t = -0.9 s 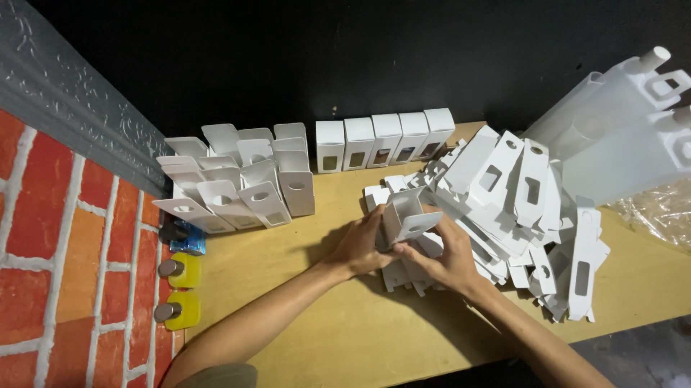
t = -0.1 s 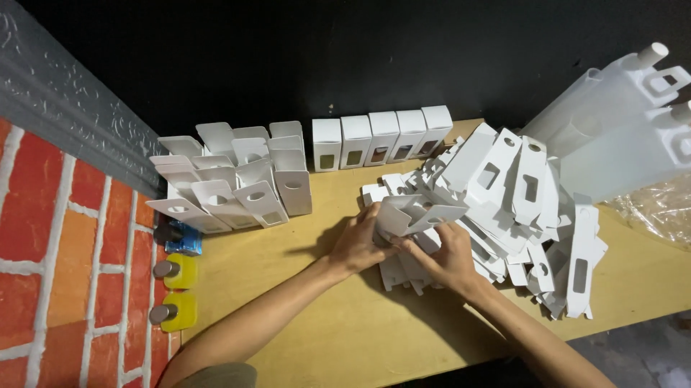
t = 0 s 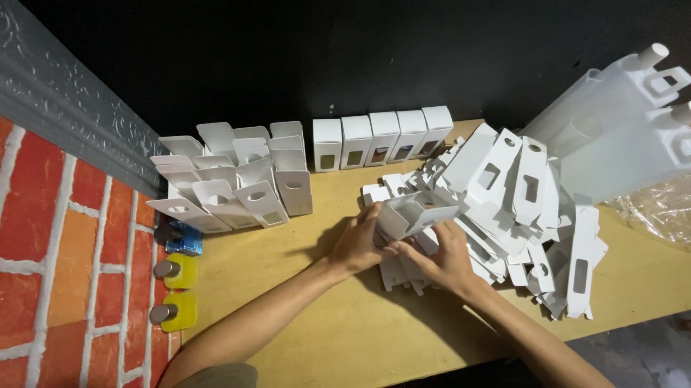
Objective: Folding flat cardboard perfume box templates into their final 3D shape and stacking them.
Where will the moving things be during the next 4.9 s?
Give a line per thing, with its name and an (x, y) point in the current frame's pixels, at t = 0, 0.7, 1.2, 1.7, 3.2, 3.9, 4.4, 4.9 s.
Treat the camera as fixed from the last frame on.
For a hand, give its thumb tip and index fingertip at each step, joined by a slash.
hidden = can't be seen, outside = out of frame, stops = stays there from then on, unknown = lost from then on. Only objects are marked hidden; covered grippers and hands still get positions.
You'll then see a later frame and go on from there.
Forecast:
white cardboard perfume box with window: (410, 217) (413, 216) (406, 219) (401, 215) (368, 185) (368, 179) (366, 184) (381, 167)
left hand: (406, 249)/(393, 204) (400, 249)/(390, 204) (398, 254)/(390, 183) (405, 250)/(395, 205) (393, 208)/(363, 188) (373, 196)/(353, 183) (382, 206)/(363, 189) (387, 206)/(347, 171)
right hand: (395, 243)/(411, 221) (390, 245)/(411, 216) (394, 244)/(412, 208) (392, 239)/(406, 193) (373, 223)/(366, 166) (352, 213)/(354, 184) (348, 225)/(350, 179) (382, 199)/(381, 155)

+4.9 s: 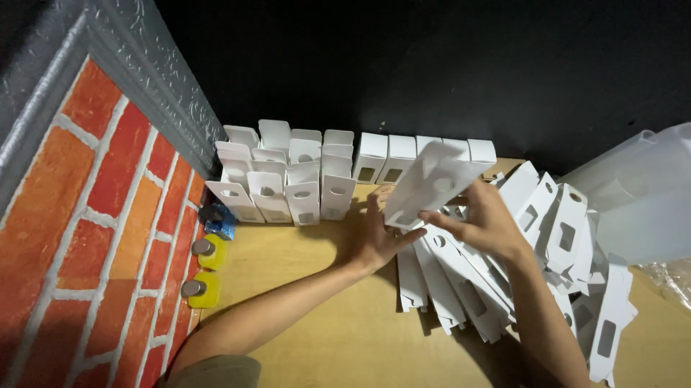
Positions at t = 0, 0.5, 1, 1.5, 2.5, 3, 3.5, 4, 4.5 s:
white cardboard perfume box with window: (430, 188) (275, 242) (234, 236) (227, 228) (233, 226) stops
flat white cardboard box template: (516, 191) (516, 191) (516, 191) (516, 191) (507, 191) (504, 204) (391, 204) (401, 209) (403, 209)
left hand: (425, 226)/(390, 186) (412, 237)/(401, 218) (412, 237)/(406, 220) (410, 235)/(407, 221) (412, 231)/(412, 218) (411, 224)/(407, 210) (403, 224)/(410, 207) (406, 216)/(404, 229) (415, 221)/(409, 237)
right hand: (425, 217)/(431, 176) (298, 266)/(299, 221) (256, 259)/(256, 220) (250, 257)/(262, 239) (473, 193)/(509, 179) (478, 230)/(513, 170) (394, 275)/(392, 192) (400, 233)/(398, 215) (400, 229)/(404, 218)

